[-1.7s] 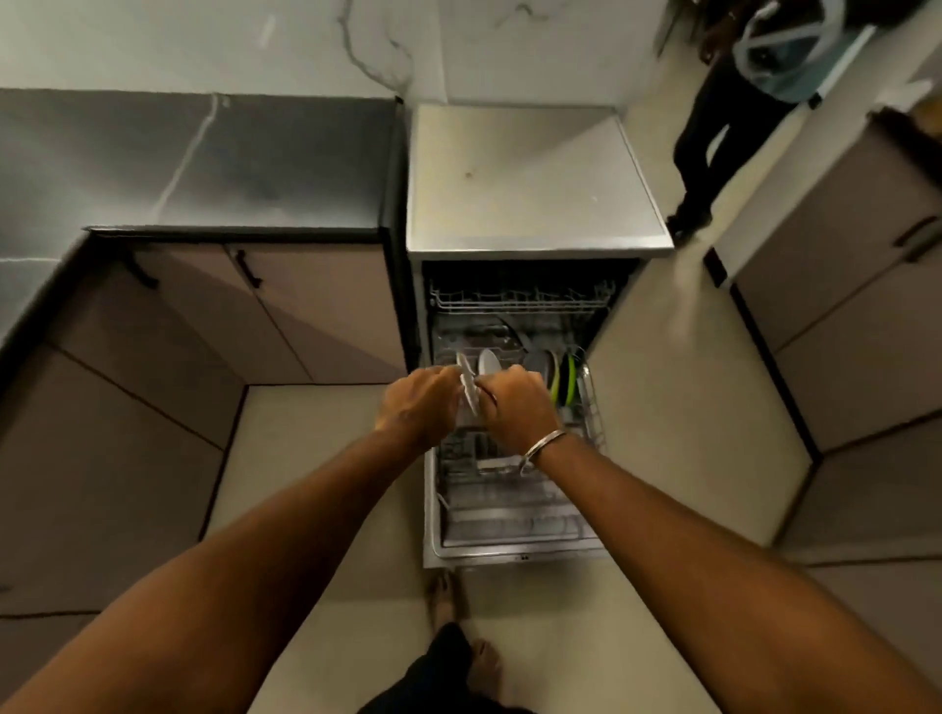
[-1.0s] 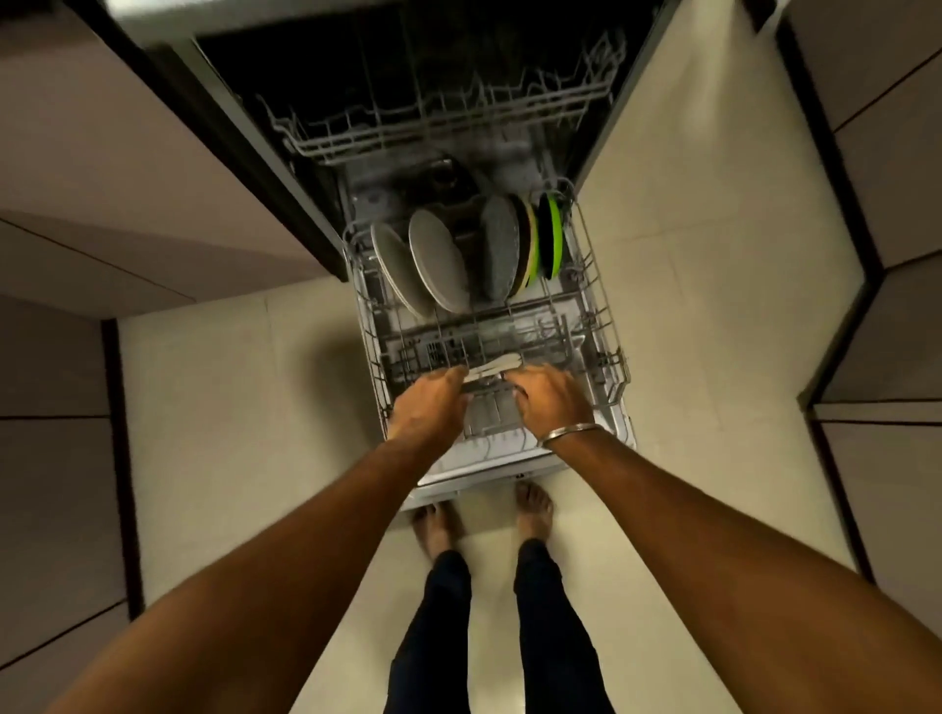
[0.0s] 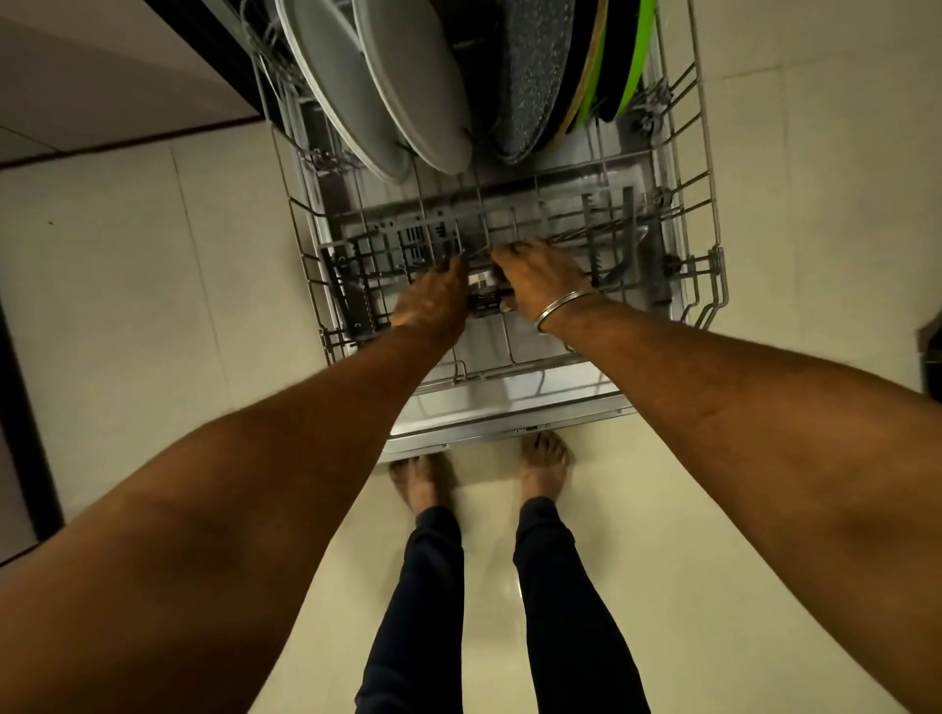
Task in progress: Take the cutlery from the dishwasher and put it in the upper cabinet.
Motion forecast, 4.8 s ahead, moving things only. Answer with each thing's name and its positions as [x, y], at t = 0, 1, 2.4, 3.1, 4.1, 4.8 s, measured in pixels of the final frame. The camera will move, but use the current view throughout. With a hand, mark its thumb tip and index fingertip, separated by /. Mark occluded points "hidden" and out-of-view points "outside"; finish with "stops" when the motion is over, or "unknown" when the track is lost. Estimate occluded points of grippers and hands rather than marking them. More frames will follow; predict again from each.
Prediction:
left hand: [461, 301]/[462, 261] [449, 312]/[459, 284] [290, 206]/[309, 189] unknown
right hand: [506, 306]/[501, 256] [513, 299]/[513, 283] [443, 172]/[434, 114] unknown

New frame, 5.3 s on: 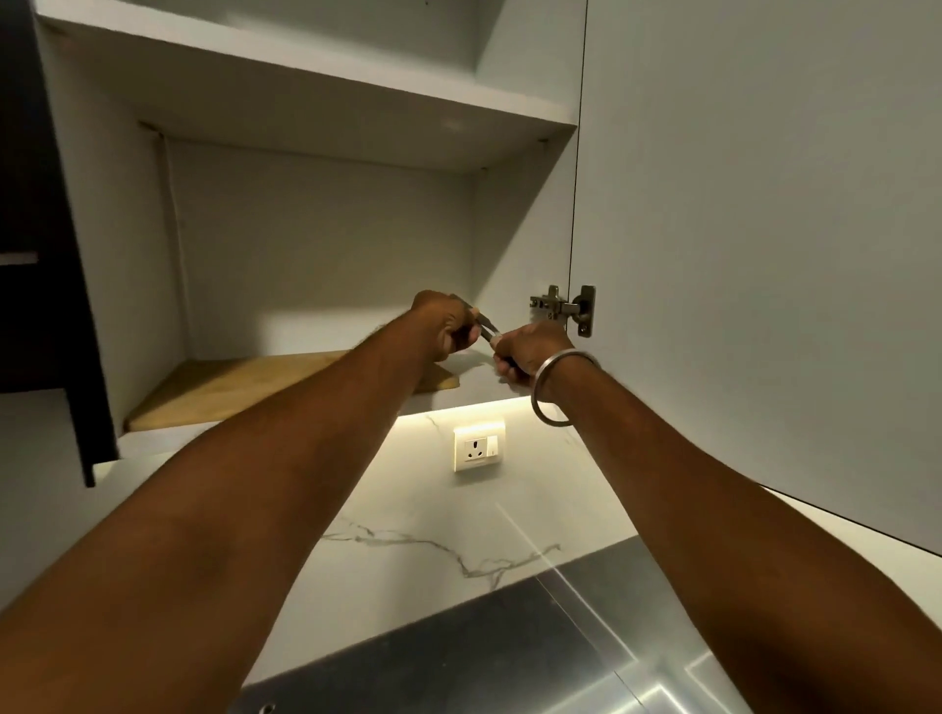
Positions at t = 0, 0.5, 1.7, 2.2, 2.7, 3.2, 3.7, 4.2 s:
silver cutlery bunch: [489, 330] [468, 327] [468, 347] [479, 354] stops
left hand: [466, 323]/[473, 322] [447, 330]/[449, 327] unknown
right hand: [500, 346]/[497, 355] [476, 342]/[481, 346] [481, 354]/[486, 329] [492, 328]/[488, 315] [486, 333]/[475, 329] [517, 330]/[494, 310] [608, 368]/[586, 322] outside

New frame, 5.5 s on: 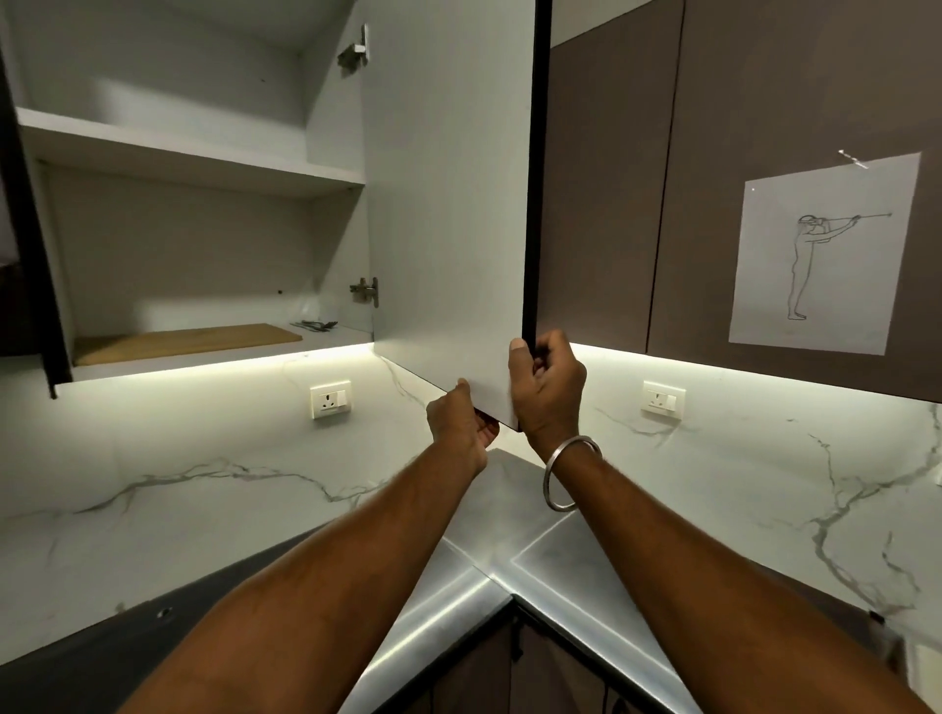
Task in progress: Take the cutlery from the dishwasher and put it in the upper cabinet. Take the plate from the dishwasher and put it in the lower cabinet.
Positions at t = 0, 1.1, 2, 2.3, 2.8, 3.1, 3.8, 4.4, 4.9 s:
tall brown cabinet door without handle: [453, 199] [286, 143] [210, 171] [209, 183] [201, 196] [187, 198] outside stops
left hand: [470, 384]/[470, 391] [233, 421]/[253, 422] [56, 388]/[114, 387] [47, 388]/[95, 395] [84, 397]/[94, 399] [85, 395]/[96, 395] [34, 406]/[35, 398] [119, 465]/[122, 431] [571, 685]/[553, 619]
right hand: [520, 340]/[527, 358] [174, 360]/[216, 375] [61, 362]/[89, 367] [91, 369]/[79, 367] [84, 387]/[69, 356] [83, 393]/[70, 362] [111, 423]/[85, 371] [197, 513]/[192, 431] outside/[631, 630]

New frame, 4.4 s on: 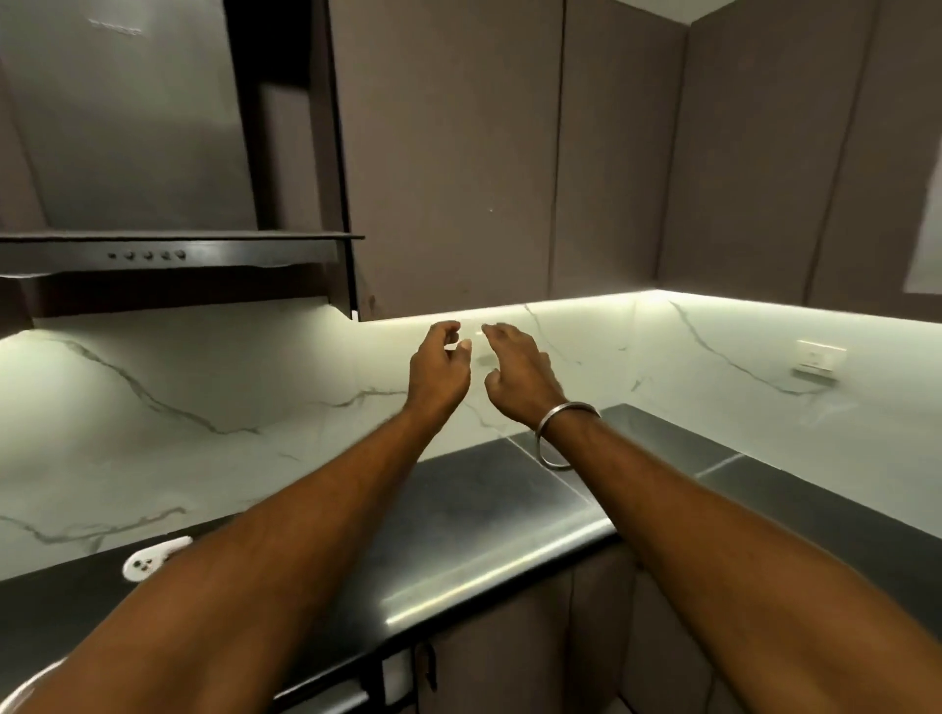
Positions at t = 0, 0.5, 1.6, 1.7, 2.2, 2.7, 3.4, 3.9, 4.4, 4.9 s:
left hand: [463, 340]/[456, 324] [753, 469]/[739, 440] outside outside outside [744, 666]/[740, 652] [724, 637]/[725, 640] [718, 652]/[717, 645] outside outside
right hand: [497, 374]/[490, 327] [813, 521]/[796, 452] outside outside outside [769, 706]/[782, 690] [733, 641]/[751, 635] [727, 647]/[728, 648] outside outside

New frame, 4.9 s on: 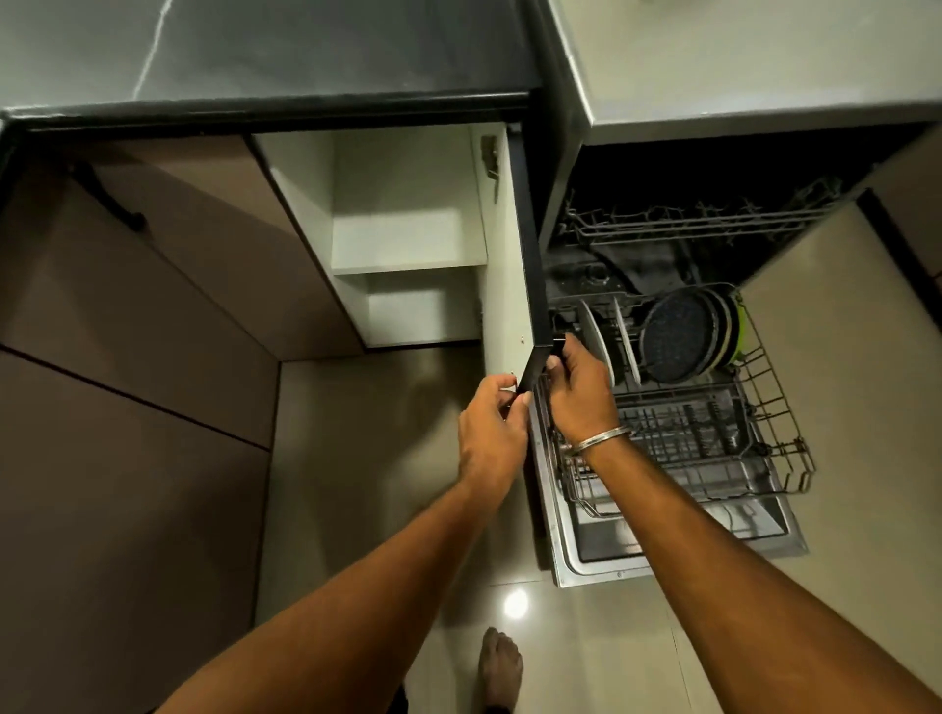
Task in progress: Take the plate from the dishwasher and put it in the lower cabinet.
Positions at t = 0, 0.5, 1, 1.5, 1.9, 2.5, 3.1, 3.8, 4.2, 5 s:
brown cabinet door with black handle: [518, 287] [545, 276] [538, 290] stops
off-white round plate: [595, 339] [595, 339] [595, 339] [595, 339] [595, 339] [595, 339] [594, 337] [619, 363] [625, 396] [511, 531]
off-white round plate: [626, 340] [626, 340] [626, 340] [626, 340] [626, 340] [626, 340] [626, 338] [676, 364] [700, 415] [602, 560]
left hand: [528, 397]/[521, 381] [579, 386]/[568, 376] [587, 438]/[578, 414] [638, 466]/[648, 455] [674, 414]/[677, 409] [651, 368]/[633, 359] [619, 361]/[611, 363] [637, 391]/[636, 404] [637, 451]/[638, 472] [516, 603]/[533, 639]
right hand: [553, 357]/[543, 357] [606, 350]/[596, 348] [602, 444]/[602, 422] [647, 477]/[647, 458] [681, 424]/[678, 408] [647, 380]/[652, 375] [627, 374]/[620, 377] [676, 418]/[682, 408] [702, 475]/[705, 467] [628, 626]/[638, 621]

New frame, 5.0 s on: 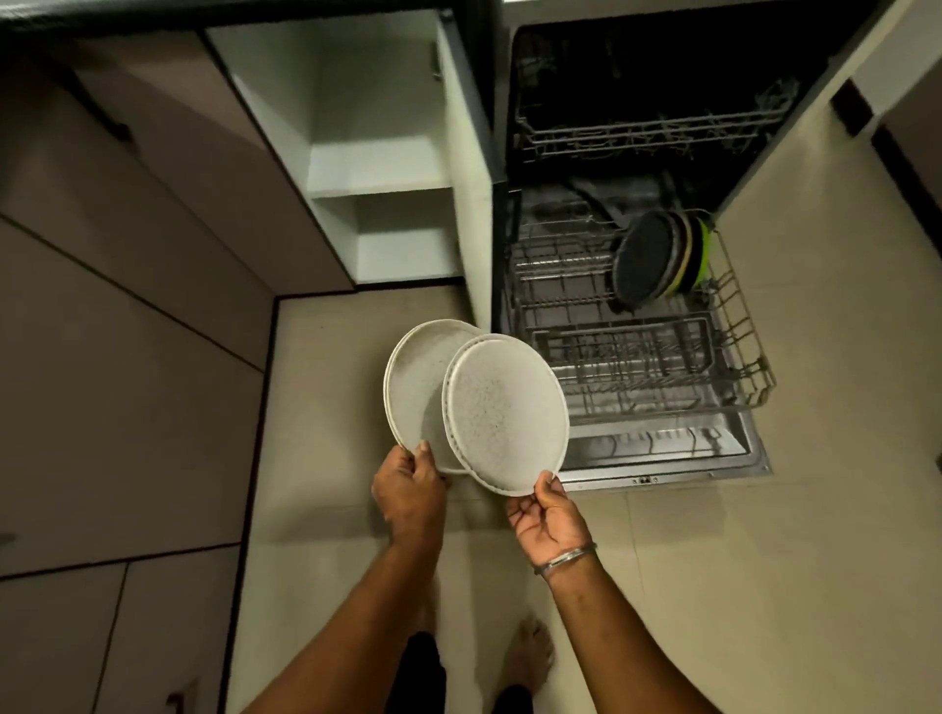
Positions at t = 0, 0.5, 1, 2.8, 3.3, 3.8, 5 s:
off-white round plate: [430, 395] [282, 364] [241, 247] hidden hidden [334, 81] [331, 78]
off-white round plate: [506, 414] [364, 381] [326, 238] [384, 115] [385, 95] [387, 77] [385, 69]
left hand: [421, 443]/[431, 468] [278, 411]/[293, 421] [235, 281]/[245, 297] unknown
right hand: [534, 478]/[536, 467] [405, 436]/[406, 426] [361, 303]/[361, 293] [403, 145]/[397, 143] unknown

